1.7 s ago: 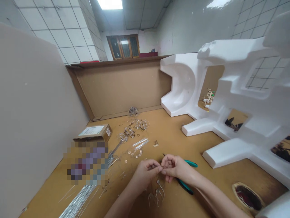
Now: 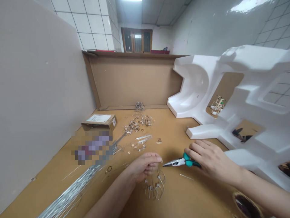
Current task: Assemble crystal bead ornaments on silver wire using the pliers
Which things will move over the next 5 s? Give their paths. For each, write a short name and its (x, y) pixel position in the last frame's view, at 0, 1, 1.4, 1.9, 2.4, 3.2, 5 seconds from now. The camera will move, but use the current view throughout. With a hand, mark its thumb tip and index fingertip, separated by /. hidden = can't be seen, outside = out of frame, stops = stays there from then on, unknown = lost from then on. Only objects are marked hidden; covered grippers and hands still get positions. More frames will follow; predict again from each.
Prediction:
teal-handled needle-nose pliers: (185, 161) (189, 160) (183, 165) (181, 166) (181, 167) (183, 168) (178, 161)
left hand: (162, 160)/(158, 163) (160, 162)/(154, 168) (161, 158)/(154, 162) (161, 159)/(155, 163) stops
right hand: (193, 157)/(188, 156) (209, 167)/(201, 164) (195, 160)/(185, 157) (192, 160)/(183, 157) (191, 161)/(183, 158) (201, 177)/(190, 170) (169, 171)/(166, 167)

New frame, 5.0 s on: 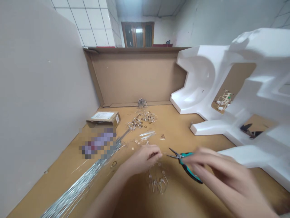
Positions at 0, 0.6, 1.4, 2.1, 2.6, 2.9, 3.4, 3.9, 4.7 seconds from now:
silver wire and crystal bead ornament: (158, 179) (160, 176) (164, 187) (161, 193) (163, 192) (159, 194) (160, 194) (159, 196) (164, 197)
left hand: (161, 155)/(158, 161) (154, 163)/(153, 162) (161, 177)/(164, 175) (158, 178)/(162, 175) (160, 182)/(165, 174) (157, 171)/(162, 167) (154, 169)/(158, 169) (155, 169)/(159, 168) (158, 174)/(164, 178)
right hand: (172, 166)/(169, 162) (168, 154)/(167, 158) (166, 156)/(166, 160) (169, 178)/(165, 182) (169, 171)/(168, 177) (162, 173)/(163, 177) (166, 171)/(168, 173) (169, 184)/(167, 184) (169, 177)/(164, 177)

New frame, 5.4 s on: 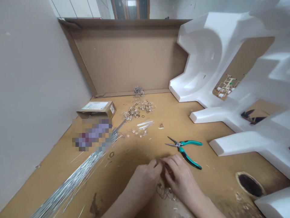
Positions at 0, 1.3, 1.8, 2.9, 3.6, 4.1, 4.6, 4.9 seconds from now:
silver wire and crystal bead ornament: (164, 188) (164, 187) (164, 187) (167, 194) (167, 200) (165, 202) stops
left hand: (156, 172)/(162, 170) (157, 165)/(158, 169) (155, 166)/(157, 171) (164, 173)/(168, 170) (162, 170)/(163, 176) (161, 174)/(158, 181) stops
right hand: (169, 168)/(161, 163) (169, 169)/(165, 173) (170, 171)/(166, 174) (170, 174)/(162, 174) (169, 177)/(162, 169) (168, 177)/(165, 181) (166, 177)/(163, 181) (168, 176)/(164, 178)

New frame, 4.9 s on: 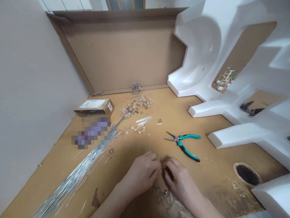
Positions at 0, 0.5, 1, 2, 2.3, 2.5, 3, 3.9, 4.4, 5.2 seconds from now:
teal-handled needle-nose pliers: (180, 141) (180, 141) (180, 141) (180, 141) (180, 141) (180, 141) (187, 144) (189, 165) (186, 166) (188, 170)
left hand: (158, 166)/(156, 174) (157, 168)/(160, 174) (160, 164)/(160, 173) (162, 161)/(165, 167) (163, 162)/(166, 168) (163, 164)/(164, 170) (162, 162)/(164, 168) (163, 163)/(164, 168) (163, 163)/(165, 169) (165, 163)/(166, 170)
right hand: (167, 170)/(163, 172) (167, 172)/(161, 167) (167, 171)/(164, 172) (167, 172)/(163, 158) (170, 173)/(165, 161) (184, 159)/(182, 143) (186, 149)/(178, 138) (204, 168)/(196, 165) (203, 170)/(194, 167) (206, 176)/(197, 172)

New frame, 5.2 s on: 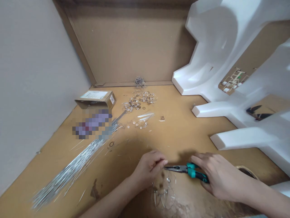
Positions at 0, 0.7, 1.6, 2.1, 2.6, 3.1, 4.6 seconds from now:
teal-handled needle-nose pliers: (189, 170) (190, 172) (193, 174) (193, 169) (190, 153) (187, 152) (187, 152)
silver wire and crystal bead ornament: (163, 189) (164, 187) (165, 187) (166, 188) (163, 182) (164, 182) (162, 179)
left hand: (166, 161)/(167, 167) (166, 161)/(167, 167) (166, 162)/(167, 169) (167, 163)/(168, 171) (164, 159)/(165, 165) (166, 158)/(166, 163) (156, 161)/(157, 162)
right hand: (207, 177)/(198, 172) (210, 183)/(199, 176) (213, 185)/(203, 180) (217, 176)/(204, 173) (195, 159)/(195, 154) (172, 157)/(167, 145) (164, 160)/(161, 165)

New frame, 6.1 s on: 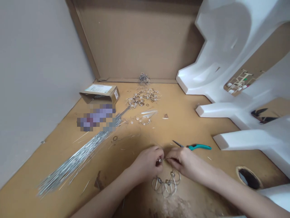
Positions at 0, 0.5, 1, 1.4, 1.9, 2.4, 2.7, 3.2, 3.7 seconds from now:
teal-handled needle-nose pliers: (190, 148) (190, 148) (190, 148) (193, 154) (209, 155) (203, 143) (195, 155) (187, 157) (187, 157)
silver wire and crystal bead ornament: (165, 179) (169, 176) (169, 177) (168, 174) (167, 170) (166, 167) (167, 165) stops
left hand: (157, 163)/(161, 163) (162, 161)/(165, 161) (167, 165)/(168, 165) (168, 160)/(167, 160) (166, 157)/(165, 157) (163, 154)/(164, 155) (163, 153)/(163, 154) (163, 153)/(164, 154) (162, 147)/(163, 153)
right hand: (172, 159)/(170, 166) (174, 156)/(174, 160) (199, 165)/(193, 143) (206, 166)/(192, 150) (230, 177)/(198, 162) (215, 165)/(192, 156) (207, 172)/(192, 155) (199, 170)/(189, 156) (195, 168)/(188, 154)

